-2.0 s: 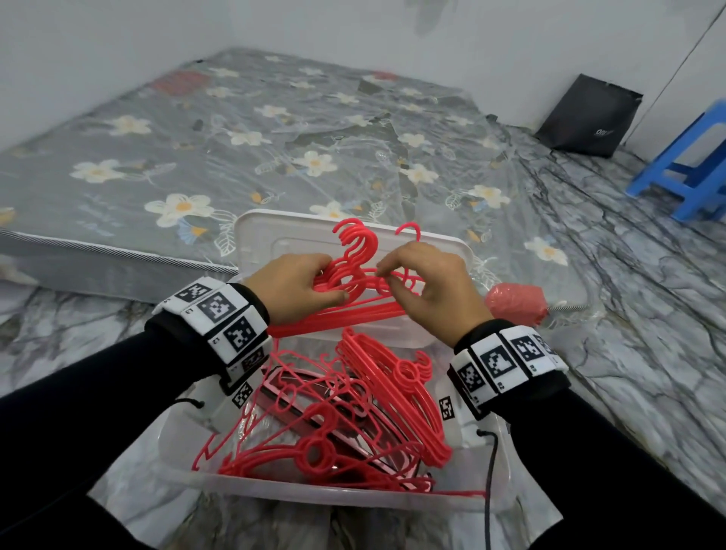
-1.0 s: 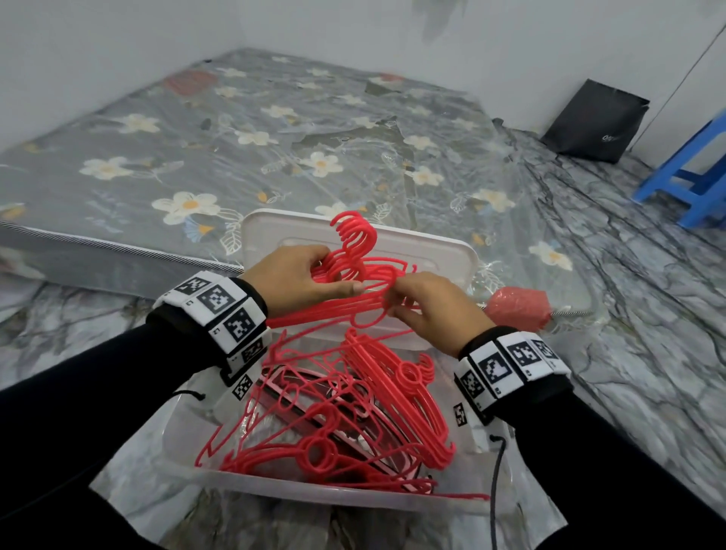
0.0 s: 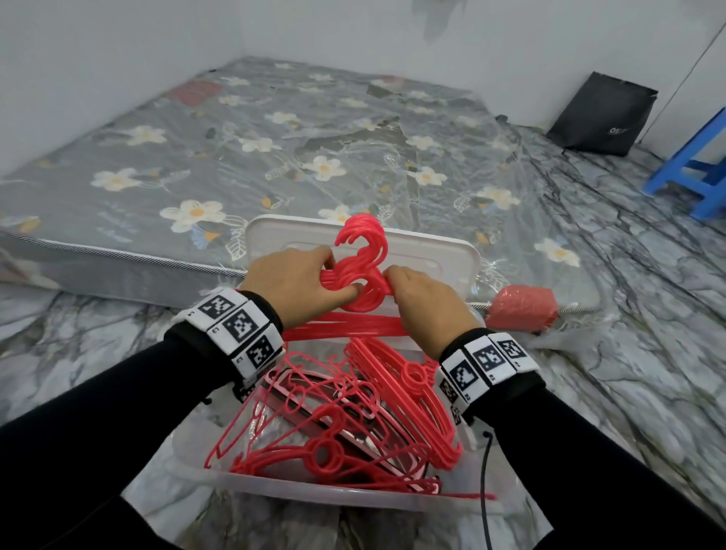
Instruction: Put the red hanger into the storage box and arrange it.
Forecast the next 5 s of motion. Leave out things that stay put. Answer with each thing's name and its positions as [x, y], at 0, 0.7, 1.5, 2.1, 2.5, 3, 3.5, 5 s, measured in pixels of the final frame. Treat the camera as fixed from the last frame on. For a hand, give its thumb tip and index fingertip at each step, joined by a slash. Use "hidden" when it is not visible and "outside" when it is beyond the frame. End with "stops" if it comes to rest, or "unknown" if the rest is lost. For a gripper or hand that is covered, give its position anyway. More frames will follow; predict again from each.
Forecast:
bunch of red hangers: [361, 295] [324, 265] [326, 266] [330, 271] [333, 261] [329, 264] stops
red plastic hanger: hidden [304, 386] [314, 372] [378, 359] [380, 381] [360, 375] [345, 357] [371, 351]
left hand: [363, 282]/[329, 275] [330, 252]/[287, 262] [338, 260]/[303, 256] [342, 284]/[308, 256] [348, 261]/[314, 258] [340, 261]/[310, 254] stops
right hand: [403, 293]/[386, 283] [345, 363]/[351, 353] [374, 321]/[370, 329] [444, 294]/[438, 303] [444, 333]/[434, 340] [398, 354]/[397, 346] [358, 388]/[349, 382] [390, 327]/[379, 317]

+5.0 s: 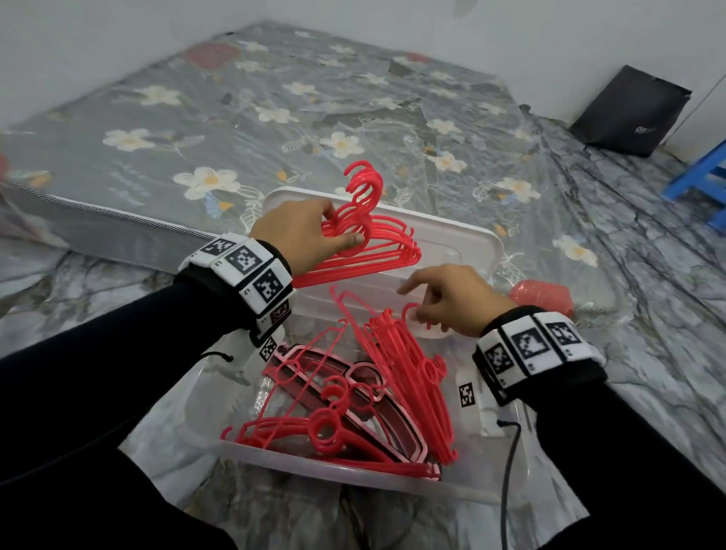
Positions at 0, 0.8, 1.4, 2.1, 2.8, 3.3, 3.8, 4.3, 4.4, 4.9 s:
bunch of red hangers: [352, 242] [384, 282] [392, 294] [368, 280] [365, 255] [365, 223] [328, 197] [357, 215] [368, 222] [379, 244]
red plastic hanger: [391, 335] [402, 307] hidden hidden hidden hidden hidden hidden hidden hidden
red plastic hanger: hidden hidden hidden [377, 320] [378, 330] [404, 315] [398, 312] [434, 212] [418, 226] [393, 256]
left hand: [365, 236]/[334, 230] [393, 278]/[364, 271] [393, 301]/[374, 284] [382, 288]/[348, 266] [375, 261]/[350, 236] [368, 223]/[346, 215] [346, 191]/[312, 185] [372, 207]/[338, 208] [389, 217]/[353, 213] [385, 247]/[370, 236]
right hand: [412, 312]/[402, 301] [419, 248]/[418, 256] [418, 234]/[416, 234] [412, 307]/[414, 319] [404, 344]/[402, 341] [432, 333]/[428, 333] [449, 337]/[440, 339] [415, 284]/[414, 278] [397, 286]/[397, 281] [419, 265]/[423, 265]

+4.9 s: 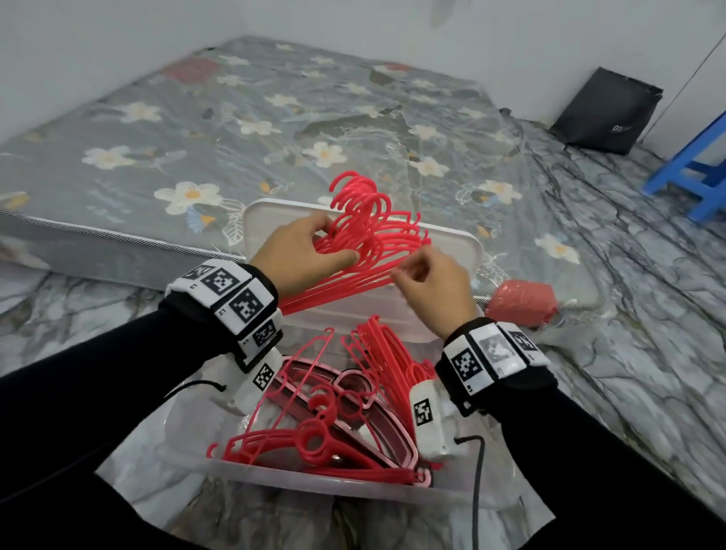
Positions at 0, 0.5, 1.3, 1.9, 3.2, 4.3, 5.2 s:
bunch of red hangers: [354, 252] [371, 294] [326, 256] [335, 263] [356, 304] [372, 254] [349, 258]
red plastic hanger: [323, 456] [323, 456] [328, 456] [343, 428] [364, 321] [384, 270] hidden
left hand: [359, 255]/[344, 244] [357, 299]/[363, 276] [335, 275]/[297, 262] [343, 270]/[310, 268] [361, 317]/[336, 301] [372, 262]/[351, 242] [354, 265]/[329, 242]
right hand: [396, 271]/[399, 270] [406, 283]/[393, 277] [366, 444]/[383, 438] [412, 388]/[401, 389] [382, 305]/[375, 299] [376, 294]/[379, 298] [399, 394]/[396, 399]

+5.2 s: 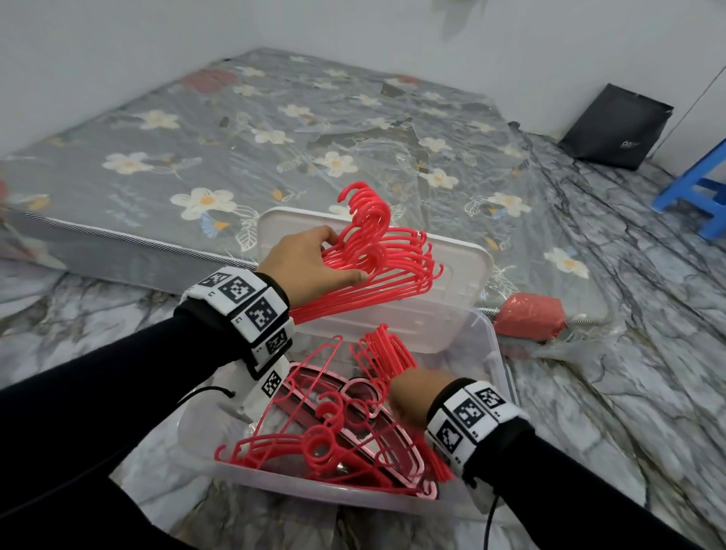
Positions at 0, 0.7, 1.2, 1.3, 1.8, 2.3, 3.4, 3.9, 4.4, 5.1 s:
bunch of red hangers: [363, 268] [368, 274] [331, 222] [334, 225] [369, 271] [380, 277] [363, 276] [384, 301] [397, 306] [378, 308]
red plastic hanger: [335, 454] [354, 366] [370, 351] [370, 334] [378, 323] [381, 314] [380, 320] hidden hidden hidden
left hand: [368, 274]/[344, 252] [370, 286]/[346, 256] [338, 225]/[299, 208] [340, 229]/[305, 215] [369, 268]/[351, 257] [383, 276]/[358, 261] [365, 280]/[343, 260] [391, 307]/[374, 283] [373, 314]/[388, 284] [347, 295]/[345, 297]
right hand: [408, 404]/[405, 409] [416, 331]/[407, 334] [432, 342]/[420, 344] [425, 328]/[415, 329] [431, 316]/[423, 319] [359, 319]/[370, 315] [400, 312]/[395, 307] [407, 293]/[413, 290] [436, 296]/[431, 256] [409, 320]/[418, 271]

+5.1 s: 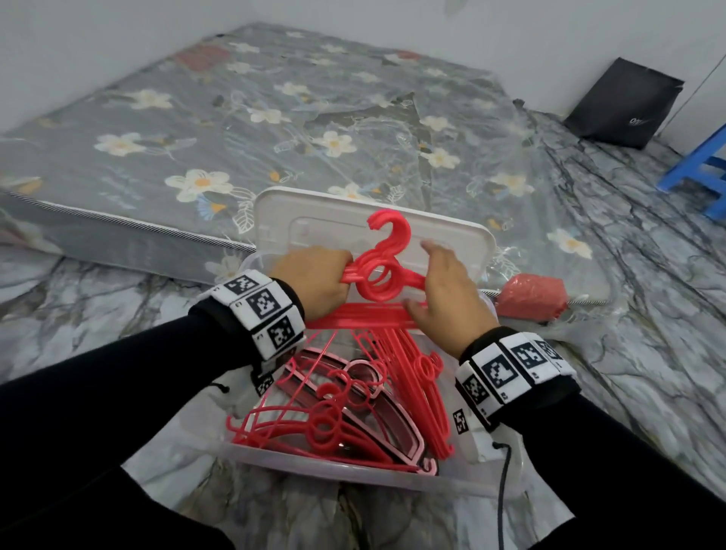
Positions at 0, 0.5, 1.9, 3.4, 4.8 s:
bunch of red hangers: [378, 288] [362, 268] [361, 262] [371, 242] [377, 280]
red plastic hanger: [323, 439] [325, 438] [356, 351] [382, 273] hidden
left hand: [347, 276]/[344, 277] [353, 281]/[335, 242] [359, 288]/[337, 241] [372, 257]/[343, 225] [368, 289]/[356, 253]
right hand: [409, 300]/[419, 251] [363, 458]/[394, 455] [432, 297]/[405, 299] [362, 312]/[357, 314] [409, 284]/[413, 281]

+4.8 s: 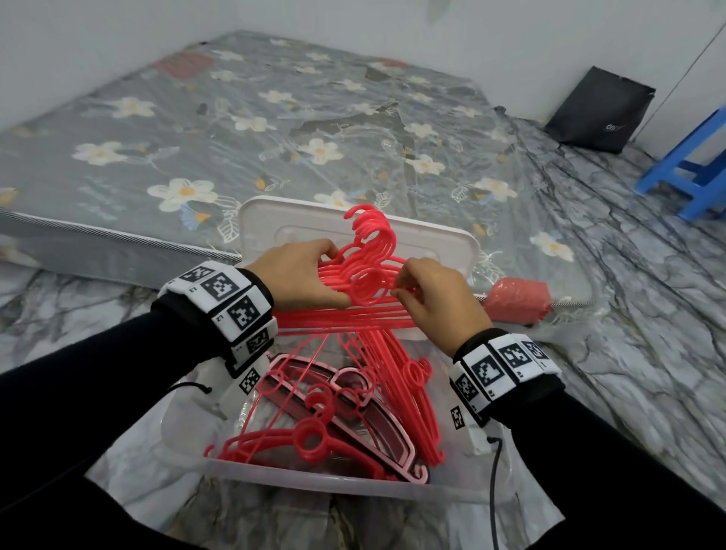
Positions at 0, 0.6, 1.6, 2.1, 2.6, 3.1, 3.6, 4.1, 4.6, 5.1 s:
bunch of red hangers: [363, 288] [373, 299] [338, 249] [330, 266] [324, 263] [327, 252] [331, 253] [322, 254] [327, 249] [331, 248]
thin red hanger: [287, 383] [287, 383] [287, 383] [285, 361] [280, 350] [283, 358] [286, 366] [299, 356] [327, 337] [266, 351]
left hand: [354, 298]/[342, 261] [341, 293]/[354, 273] [303, 240]/[297, 238] [298, 255]/[295, 255] [295, 253]/[290, 254] [310, 243]/[290, 244] [311, 240]/[294, 244] [302, 243]/[288, 244] [303, 238]/[289, 240] [320, 257]/[292, 242]
right hand: [395, 291]/[399, 288] [408, 291]/[399, 284] [369, 340]/[379, 338] [264, 393]/[256, 389] [246, 389]/[248, 392] [257, 379]/[266, 373] [271, 418]/[258, 398] [264, 397]/[262, 393] [276, 360]/[277, 350] [286, 349]/[290, 338]

